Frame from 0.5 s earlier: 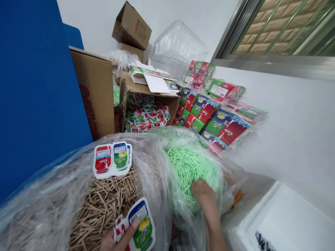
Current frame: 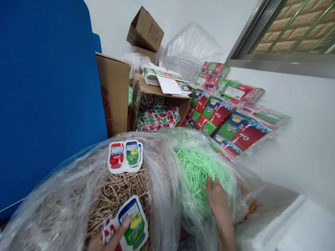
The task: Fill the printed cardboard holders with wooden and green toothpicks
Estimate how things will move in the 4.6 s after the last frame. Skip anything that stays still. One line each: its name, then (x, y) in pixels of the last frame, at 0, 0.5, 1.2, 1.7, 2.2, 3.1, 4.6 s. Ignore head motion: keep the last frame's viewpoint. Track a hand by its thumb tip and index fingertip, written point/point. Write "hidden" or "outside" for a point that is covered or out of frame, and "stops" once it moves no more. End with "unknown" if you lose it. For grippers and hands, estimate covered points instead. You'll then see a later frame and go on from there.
red and green printed holder: hidden (132, 231) (120, 234) outside outside (110, 233) (129, 226)
bunch of green toothpicks: hidden (186, 197) outside (125, 228) (143, 219) (148, 218) (153, 202)
right hand: (209, 178)/(206, 182) (184, 177)/(182, 184) (121, 224)/(110, 241) (121, 216)/(119, 220) (137, 221)/(131, 231) (143, 219)/(136, 224) (147, 199)/(138, 202)

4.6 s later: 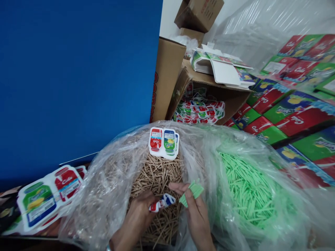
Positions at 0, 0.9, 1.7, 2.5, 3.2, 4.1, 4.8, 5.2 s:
red and green printed holder: (162, 203) (163, 209) (153, 215) (152, 213) (149, 197) (125, 156) stops
red and green printed holder: (163, 142) (163, 142) (163, 142) (163, 142) (163, 142) (163, 142) (163, 140) (164, 192)
bunch of green toothpicks: (191, 194) (172, 188) (177, 202) hidden hidden hidden hidden hidden
left hand: (157, 202)/(157, 208) (156, 210)/(161, 213) (159, 216)/(155, 217) (161, 219)/(156, 221) (148, 195)/(146, 192) (119, 151)/(113, 137) (157, 132)/(154, 134) (153, 182)/(152, 184)
right hand: (186, 189)/(175, 188) (167, 184)/(159, 187) (169, 208)/(161, 205) (165, 222)/(161, 218) (155, 199)/(153, 193) (136, 153)/(138, 146) (181, 202)/(174, 194) (183, 196)/(184, 181)

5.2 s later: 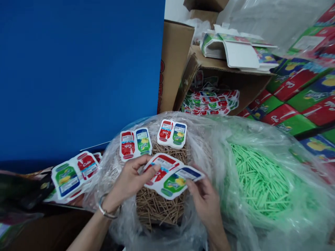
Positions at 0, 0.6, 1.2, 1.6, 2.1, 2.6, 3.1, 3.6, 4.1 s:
red and green printed holder: (170, 176) (154, 189) (153, 188) (152, 188) (141, 187) (138, 189) (170, 242) (171, 239) (160, 207)
bunch of wooden toothpicks: hidden hidden hidden hidden hidden (186, 198) (169, 193) (168, 193) (180, 187)
left hand: (158, 165)/(158, 166) (151, 183)/(148, 192) (151, 182)/(151, 187) (150, 182)/(150, 187) (140, 184)/(138, 178) (133, 184)/(134, 183) (172, 234)/(170, 245) (170, 235)/(167, 247) (156, 200)/(153, 207)
right hand: (188, 180)/(190, 167) (190, 222)/(181, 219) (179, 213)/(173, 206) (179, 214)/(172, 208) (182, 216)/(175, 208) (181, 197)/(176, 196) (171, 178)/(168, 179) (169, 183)/(166, 179) (179, 187)/(172, 185)

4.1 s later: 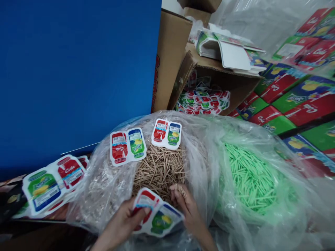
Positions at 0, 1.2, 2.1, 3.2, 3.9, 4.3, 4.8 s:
red and green printed holder: (156, 215) (149, 202) (159, 218) (161, 229) (156, 227) (158, 233) (161, 230)
bunch of wooden toothpicks: (176, 190) (184, 197) (191, 188) (173, 191) (188, 186) (187, 195) (172, 193)
left hand: (152, 207)/(148, 215) (149, 186)/(149, 191) (163, 200)/(159, 206) (163, 213)/(156, 220) (153, 203)/(155, 216) (158, 215)/(152, 222) (162, 215)/(159, 216)
right hand: (175, 191)/(168, 189) (182, 196)/(174, 192) (187, 187)/(181, 184) (169, 182)/(164, 183) (183, 178)/(178, 178) (182, 187)/(175, 189) (167, 184)/(163, 188)

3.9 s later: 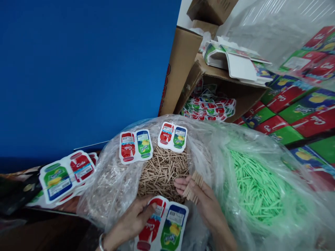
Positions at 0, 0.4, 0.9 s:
red and green printed holder: (161, 225) (162, 232) (165, 230)
bunch of wooden toothpicks: (194, 188) (193, 196) (178, 193)
left hand: (159, 202)/(160, 215) (162, 215)/(157, 221) (166, 215)/(164, 216)
right hand: (189, 179)/(184, 180) (189, 187)/(182, 189) (174, 184)/(169, 187)

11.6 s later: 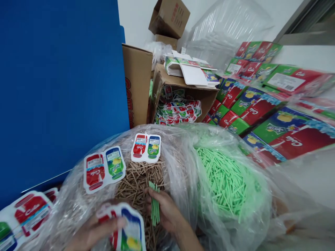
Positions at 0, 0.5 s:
red and green printed holder: (123, 227) (150, 248)
left hand: (132, 211)/(133, 208) (149, 249)/outside
right hand: (148, 189)/(145, 193) (145, 203)/(139, 206)

